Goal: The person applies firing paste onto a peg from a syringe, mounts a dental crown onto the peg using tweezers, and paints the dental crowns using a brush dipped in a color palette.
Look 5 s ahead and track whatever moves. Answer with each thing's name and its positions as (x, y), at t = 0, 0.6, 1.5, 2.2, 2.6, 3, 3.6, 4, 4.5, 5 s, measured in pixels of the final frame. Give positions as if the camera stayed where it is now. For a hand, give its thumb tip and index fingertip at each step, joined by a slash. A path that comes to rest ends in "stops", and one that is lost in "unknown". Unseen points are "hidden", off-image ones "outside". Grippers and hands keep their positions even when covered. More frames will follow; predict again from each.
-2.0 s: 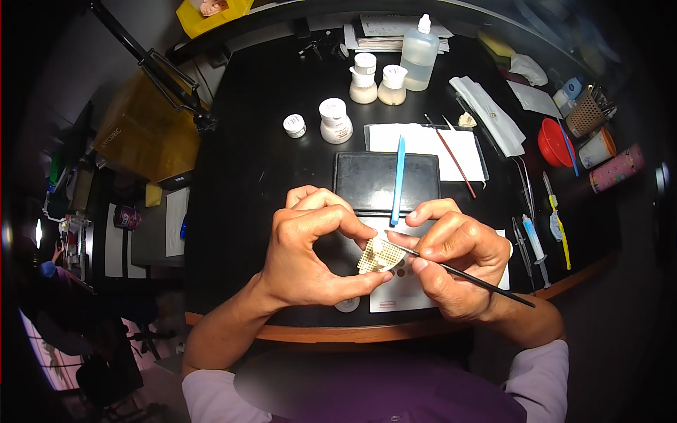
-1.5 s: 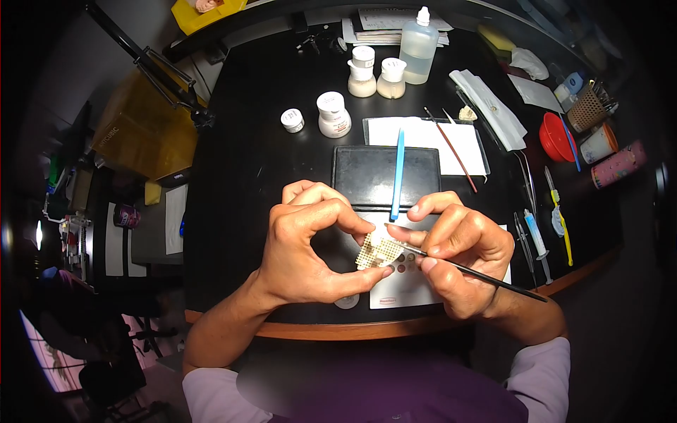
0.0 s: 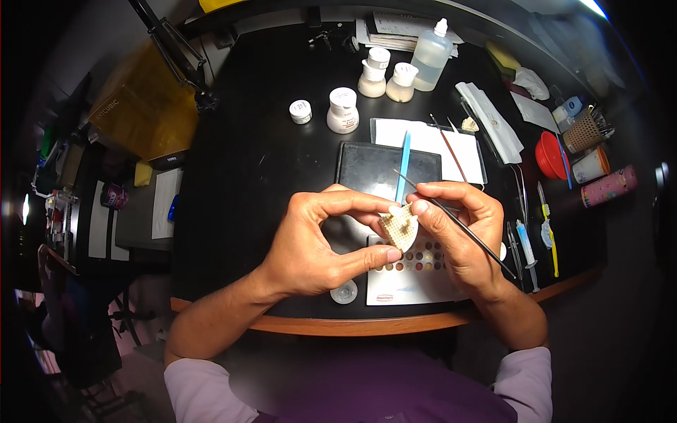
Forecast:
honeycomb firing tray with dental crowns on pegs: (400, 228) (397, 227) (386, 227) stops
thin black paintbrush: (455, 220) (454, 221) (448, 265) (441, 261) (437, 263) stops
left hand: (388, 261)/(394, 212) (388, 260)/(392, 209) (386, 255)/(378, 218) (384, 254)/(375, 218) stops
right hand: (418, 209)/(415, 189) (420, 208)/(413, 191) (429, 256)/(428, 251) (425, 252)/(421, 250) (423, 255)/(419, 253) (424, 254)/(418, 256) (421, 255)/(416, 258) (419, 253)/(416, 255) (416, 254)/(411, 254) (422, 256)/(415, 256)

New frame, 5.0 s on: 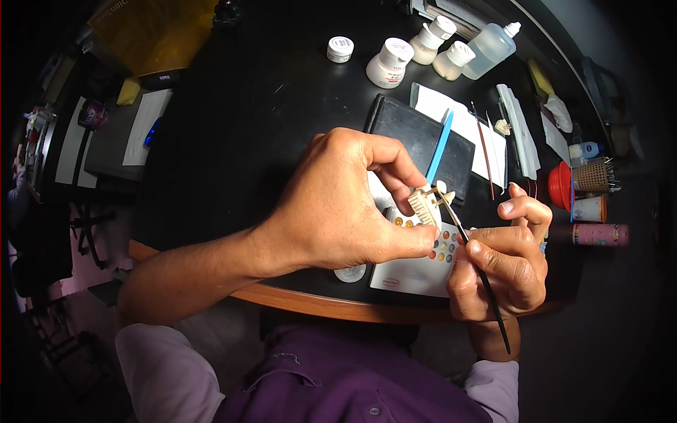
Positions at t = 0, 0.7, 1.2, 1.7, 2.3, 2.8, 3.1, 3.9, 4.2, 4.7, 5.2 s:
honeycomb firing tray with dental crowns on pegs: (425, 207) (427, 207) (427, 206) (427, 206) (428, 209) (429, 208) (429, 209) (431, 209) (433, 220) (433, 229) (433, 230)
thin black paintbrush: (478, 266) (479, 261) (480, 261) (485, 264) (485, 266) (489, 270) (484, 264) (496, 277) (510, 272) (502, 267) (502, 270)
left hand: (423, 232)/(414, 195) (427, 237)/(418, 195) (427, 237)/(417, 195) (424, 235)/(417, 196) (421, 245)/(424, 190) (418, 241)/(424, 189) (419, 241)/(426, 191) (419, 243)/(433, 193) (412, 253)/(440, 201) (408, 260)/(440, 212) (407, 258)/(442, 211)
right hand: (461, 249)/(467, 250) (454, 245)/(465, 248) (457, 247)/(469, 251) (471, 251)/(478, 250) (460, 249)/(473, 251) (472, 252)/(482, 254) (459, 248)/(472, 251) (474, 259)/(488, 264) (492, 269)/(507, 264) (488, 267)/(500, 267) (488, 267)/(497, 268)

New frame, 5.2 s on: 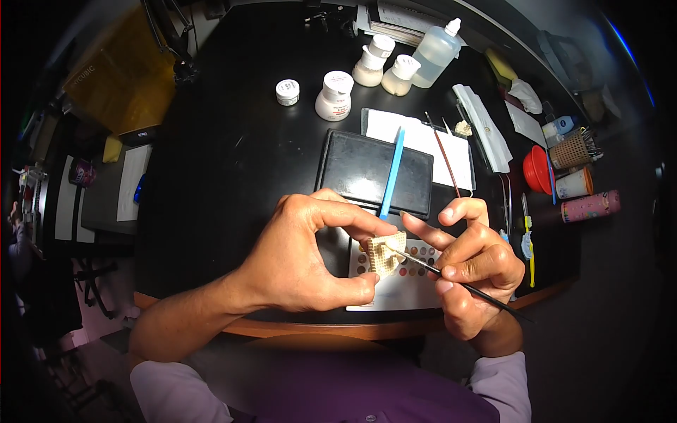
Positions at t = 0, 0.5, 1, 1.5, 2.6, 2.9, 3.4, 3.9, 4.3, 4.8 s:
thin black paintbrush: (457, 280) (464, 276) (464, 278) (468, 279) (456, 292) (452, 294) (455, 297) (524, 275) (488, 317) (485, 316)
left hand: (364, 282)/(391, 234) (364, 286)/(390, 235) (364, 285)/(391, 235) (364, 283)/(390, 235) (367, 281)/(388, 234) (366, 282)/(387, 235) (365, 281)/(386, 234) (352, 283)/(381, 234) stops
right hand: (443, 279)/(450, 280) (442, 271)/(451, 269) (444, 272)/(451, 273) (447, 274)/(454, 273) (430, 287)/(436, 285) (422, 291)/(430, 289) (433, 295)/(440, 299) (506, 290)/(518, 277) (470, 311)/(470, 308) (466, 310)/(465, 306)

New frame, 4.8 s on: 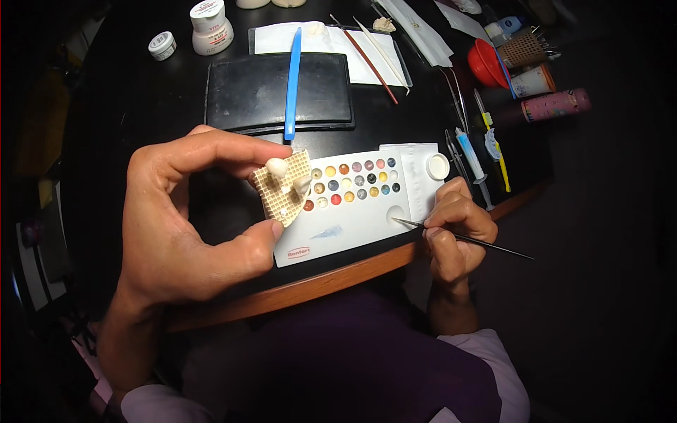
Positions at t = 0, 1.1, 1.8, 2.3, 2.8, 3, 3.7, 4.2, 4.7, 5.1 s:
honeycomb firing tray with dental crowns on pegs: (284, 186) (290, 206) (292, 207) (292, 209) (292, 208) (293, 208) stops
thin black paintbrush: (462, 237) (410, 236) (415, 234) (412, 235) (427, 233) (427, 229) (426, 232) (436, 236) (436, 234) (421, 232)
left hand: (248, 241)/(275, 160) (273, 247)/(293, 177) (273, 247)/(294, 178) stops
right hand: (436, 233)/(433, 228) (377, 230)/(374, 224) (380, 226)/(379, 220) (382, 229)/(378, 222) (385, 222)/(385, 216) (387, 220)/(387, 213) (385, 222)/(385, 216) (390, 225)/(390, 220) (387, 221)/(388, 215) (380, 220)/(379, 217)

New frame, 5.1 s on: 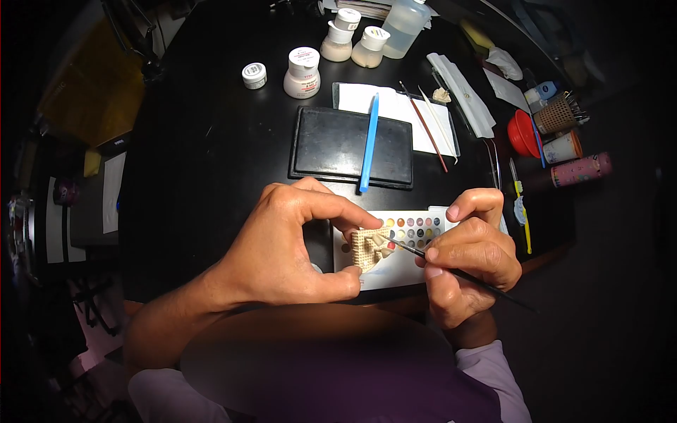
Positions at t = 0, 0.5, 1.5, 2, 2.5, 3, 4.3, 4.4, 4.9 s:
thin black paintbrush: (458, 272) (460, 270) (463, 272) (465, 273) (465, 273) (461, 276) (455, 282) (463, 283) (463, 287)
right hand: (431, 262)/(434, 259) (434, 259)/(437, 257) (436, 261)/(439, 257) (436, 262)/(439, 258) (438, 264)/(441, 258) (436, 268)/(441, 262) (431, 276)/(433, 268) (437, 277)/(441, 273) (437, 281)/(444, 277)

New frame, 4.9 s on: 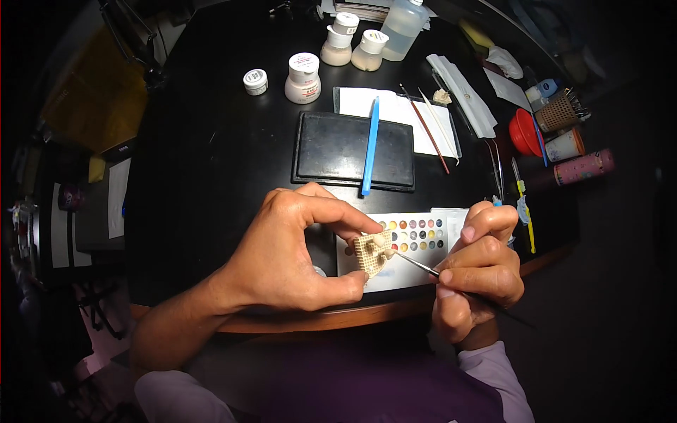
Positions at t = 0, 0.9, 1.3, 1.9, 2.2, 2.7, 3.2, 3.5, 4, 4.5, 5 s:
honeycomb firing tray with dental crowns on pegs: (372, 252) (367, 224) (367, 223) (365, 221) (358, 217) (358, 216) (359, 216) (358, 217) (373, 224) (374, 217) (386, 215)
thin black paintbrush: (463, 288) (440, 286) (440, 287) (436, 283) (411, 265) (410, 277) (447, 275) (447, 281) (446, 243) (445, 240) (450, 235)
left hand: (355, 280)/(375, 232) (353, 259)/(365, 197) (352, 258)/(365, 198) (359, 254)/(360, 199) (364, 249)/(349, 205) (367, 251)/(347, 209) (349, 251)/(358, 195) (348, 251)/(357, 196) (364, 256)/(357, 206) (357, 245)/(358, 204) (359, 235)/(354, 184)
right hand: (438, 282)/(444, 278) (413, 271)/(427, 268) (411, 276)/(423, 271) (408, 272)/(419, 272) (386, 274)/(396, 264) (388, 274)/(393, 269) (418, 256)/(434, 248) (418, 259)/(434, 252) (389, 251)/(427, 215) (396, 242)/(424, 203) (410, 231)/(433, 196)

